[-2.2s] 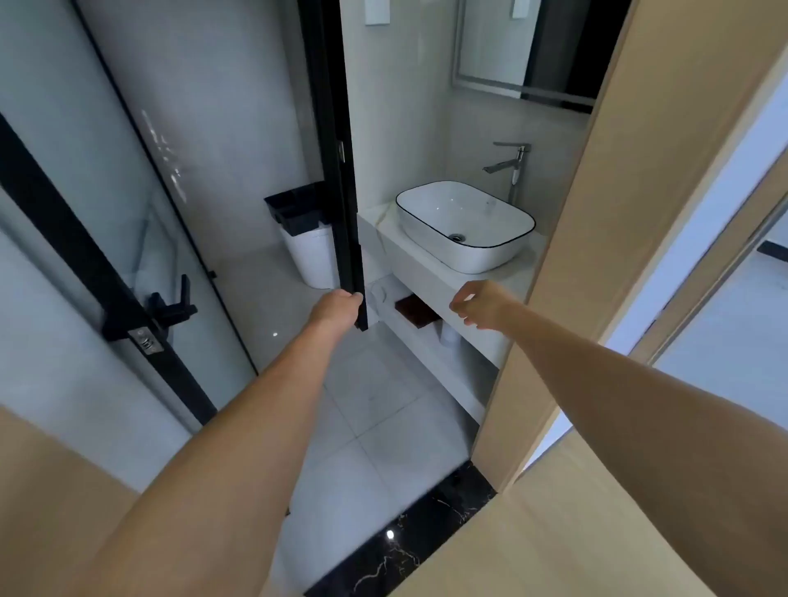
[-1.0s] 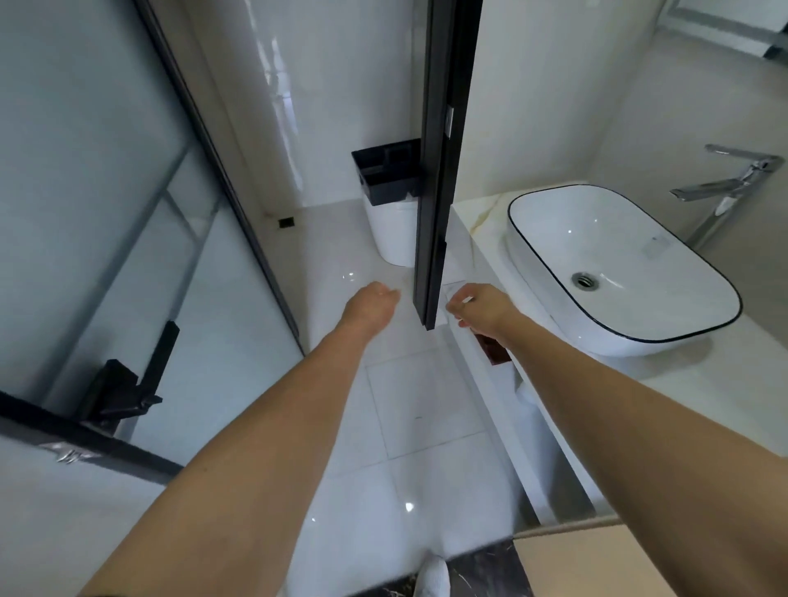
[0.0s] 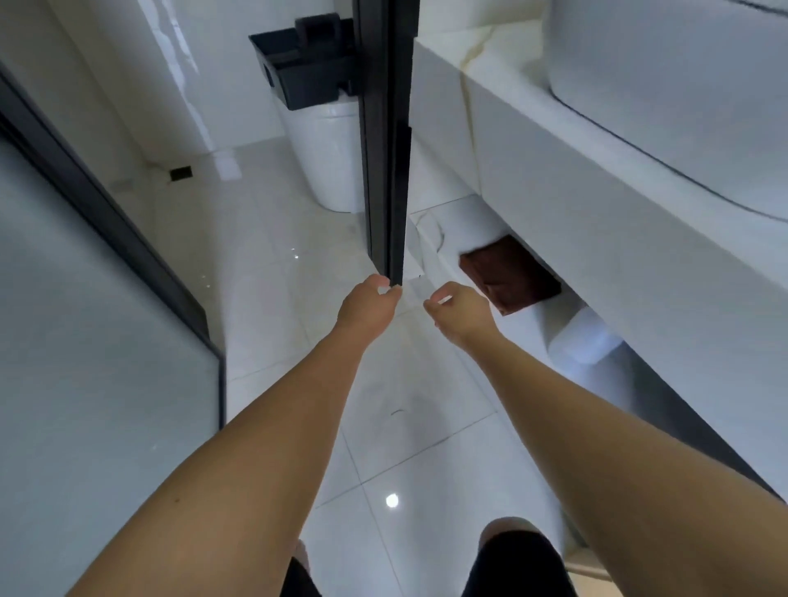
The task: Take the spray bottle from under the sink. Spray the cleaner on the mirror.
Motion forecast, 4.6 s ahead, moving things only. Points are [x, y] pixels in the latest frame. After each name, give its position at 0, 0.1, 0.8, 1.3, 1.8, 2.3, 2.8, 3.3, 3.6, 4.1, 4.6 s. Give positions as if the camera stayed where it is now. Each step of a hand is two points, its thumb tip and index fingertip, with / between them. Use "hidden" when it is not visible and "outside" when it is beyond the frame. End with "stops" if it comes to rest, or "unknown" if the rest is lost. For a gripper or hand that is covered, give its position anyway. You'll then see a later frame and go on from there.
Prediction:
white spray bottle with green trigger: [584, 338] [584, 338] [584, 338] [584, 338] [584, 338] [585, 341] [573, 341] [488, 335] [420, 309] [323, 75] hidden
left hand: [396, 286]/[388, 281] [401, 297]/[392, 291] [452, 318]/[452, 307] [509, 326]/[509, 312] [519, 313]/[525, 313] [508, 316]/[519, 317] [500, 314]/[512, 315] [431, 302]/[446, 305] [376, 303]/[400, 304] [273, 120]/[299, 113] unknown
right hand: [427, 301]/[432, 303] [434, 313]/[440, 313] [498, 338]/[507, 334] [568, 359]/[582, 364] [597, 331]/[634, 326] [572, 328]/[612, 318] [585, 319]/[610, 321] [495, 312]/[505, 316] [419, 286]/[426, 284] [314, 53]/[324, 49] unknown

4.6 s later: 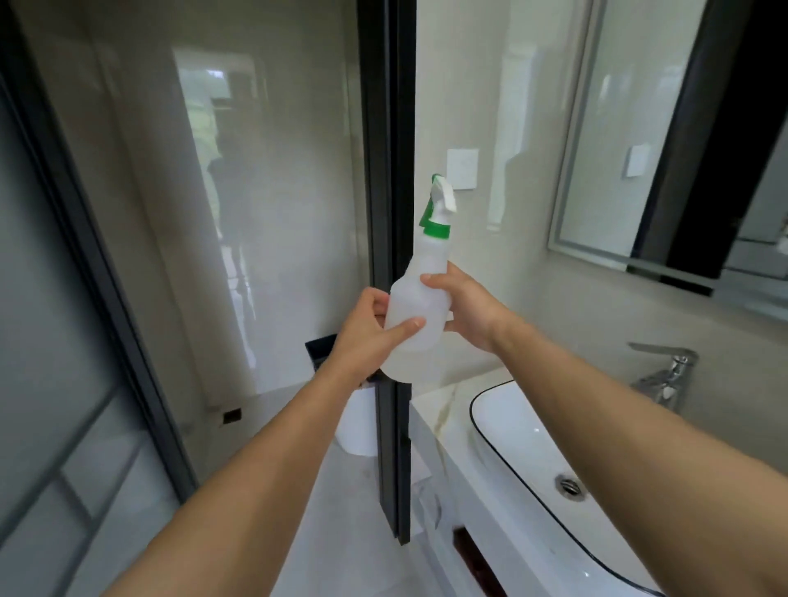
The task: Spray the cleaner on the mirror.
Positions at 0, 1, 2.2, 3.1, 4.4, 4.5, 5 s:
white spray bottle with green trigger: [422, 289] [619, 146] [719, 161] [740, 168] [709, 146] [711, 130] [655, 87]
left hand: [423, 319]/[398, 305] [631, 160]/[592, 155] [750, 27]/[757, 37] outside [721, 81]/[735, 62] [720, 99]/[731, 56] [681, 59]/[684, 44]
right hand: [421, 279]/[414, 263] [623, 81]/[620, 97] [720, 98]/[708, 120] [735, 106]/[728, 120] [711, 88]/[711, 96] [707, 73]/[714, 80] [672, 36]/[653, 54]

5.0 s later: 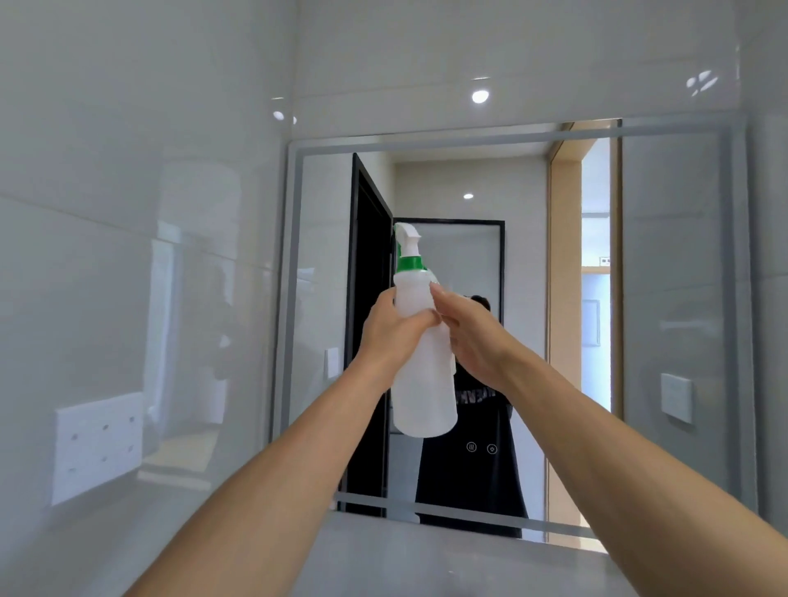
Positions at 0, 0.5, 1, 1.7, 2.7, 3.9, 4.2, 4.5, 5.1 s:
white spray bottle with green trigger: [420, 338] [389, 327] [365, 318] [351, 304] [453, 296] [619, 301] [653, 299] [677, 312] [700, 371]
left hand: [442, 315]/[426, 296] [426, 274]/[377, 247] [386, 267]/[364, 250] [367, 263]/[353, 248] [471, 247]/[464, 230] [652, 249]/[635, 227] [690, 244]/[672, 228] [708, 257]/[700, 241] [724, 314]/[716, 303]
right hand: [430, 290]/[405, 301] [369, 362]/[381, 324] [342, 351]/[358, 314] [324, 339]/[352, 307] [429, 329]/[460, 297] [587, 339]/[628, 306] [621, 341]/[661, 309] [636, 353]/[682, 320] [665, 411]/[704, 376]

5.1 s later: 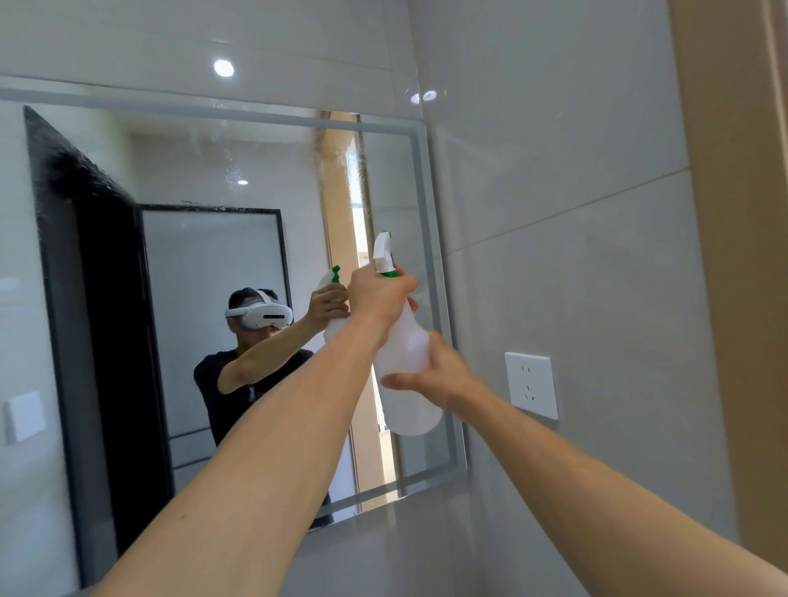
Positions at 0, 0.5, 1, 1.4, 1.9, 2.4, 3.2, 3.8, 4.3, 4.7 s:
white spray bottle with green trigger: [400, 338] [411, 382] [414, 408] [373, 401] [233, 410] [81, 441] outside outside outside outside
left hand: [409, 288]/[403, 279] [424, 325]/[416, 315] [426, 349]/[419, 340] [392, 353]/[373, 335] [254, 353]/[239, 334] [106, 371]/[90, 360] outside outside outside outside
right hand: [379, 379]/[407, 341] [391, 420]/[420, 380] [394, 450]/[424, 409] [354, 450]/[381, 398] [208, 469]/[240, 403] [27, 523]/[105, 439] outside outside outside outside

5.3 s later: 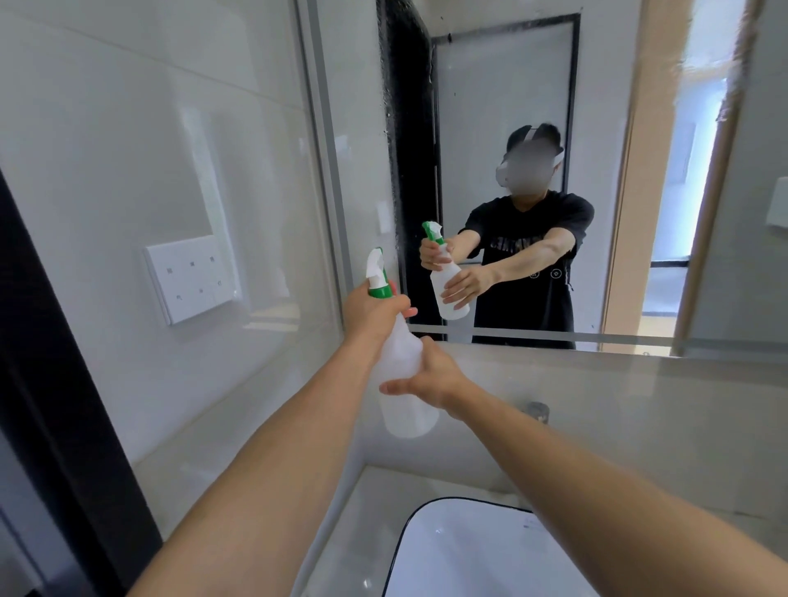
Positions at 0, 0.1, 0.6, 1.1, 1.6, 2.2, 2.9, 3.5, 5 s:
white spray bottle with green trigger: [398, 350] [403, 353] [464, 332] [532, 297] [588, 297] [676, 319] outside outside [605, 422]
left hand: [404, 309]/[396, 295] [412, 311]/[403, 291] [487, 298]/[474, 281] [561, 263]/[557, 232] [631, 257]/[615, 226] [714, 279]/[710, 258] outside outside [622, 383]/[606, 356]
right hand: [380, 389]/[404, 353] [385, 391]/[411, 354] [442, 372]/[473, 335] [505, 338]/[541, 304] [555, 337]/[597, 302] [638, 357]/[687, 326] [756, 408]/outside [761, 471]/outside [585, 468]/[615, 426]

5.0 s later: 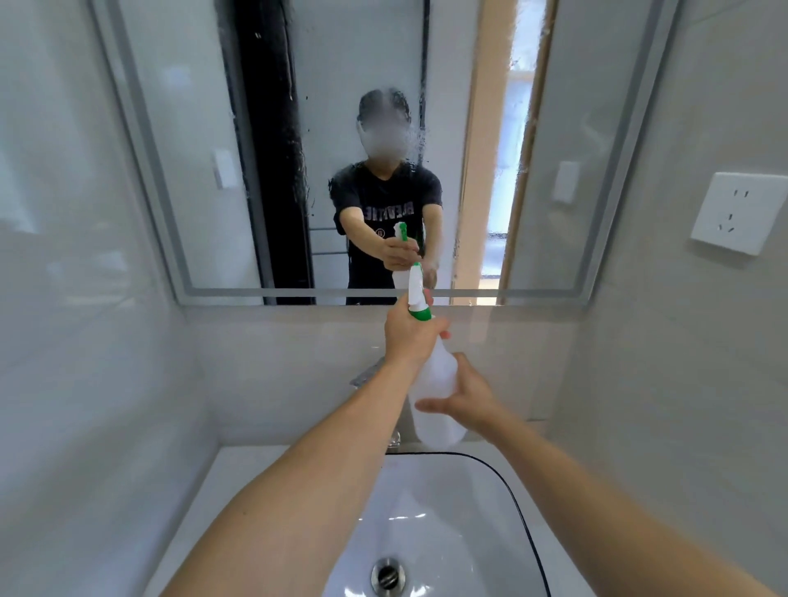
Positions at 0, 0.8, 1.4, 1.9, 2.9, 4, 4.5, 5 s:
white spray bottle with green trigger: [432, 363] [351, 352] [271, 347] [213, 311] [313, 379] [175, 267] [164, 149] [215, 69]
left hand: [444, 328]/[433, 306] [367, 317]/[354, 291] [274, 301]/[264, 293] [231, 253]/[198, 228] [318, 340]/[309, 325] [175, 225]/[160, 205] [173, 91]/[154, 56] [227, 2]/outside
right hand: [416, 405]/[441, 366] [336, 397]/[362, 355] [261, 396]/[283, 354] [204, 364]/[225, 311] [300, 421]/[322, 384] [164, 322]/[193, 277] [147, 206]/[189, 166] [182, 123]/[227, 96]

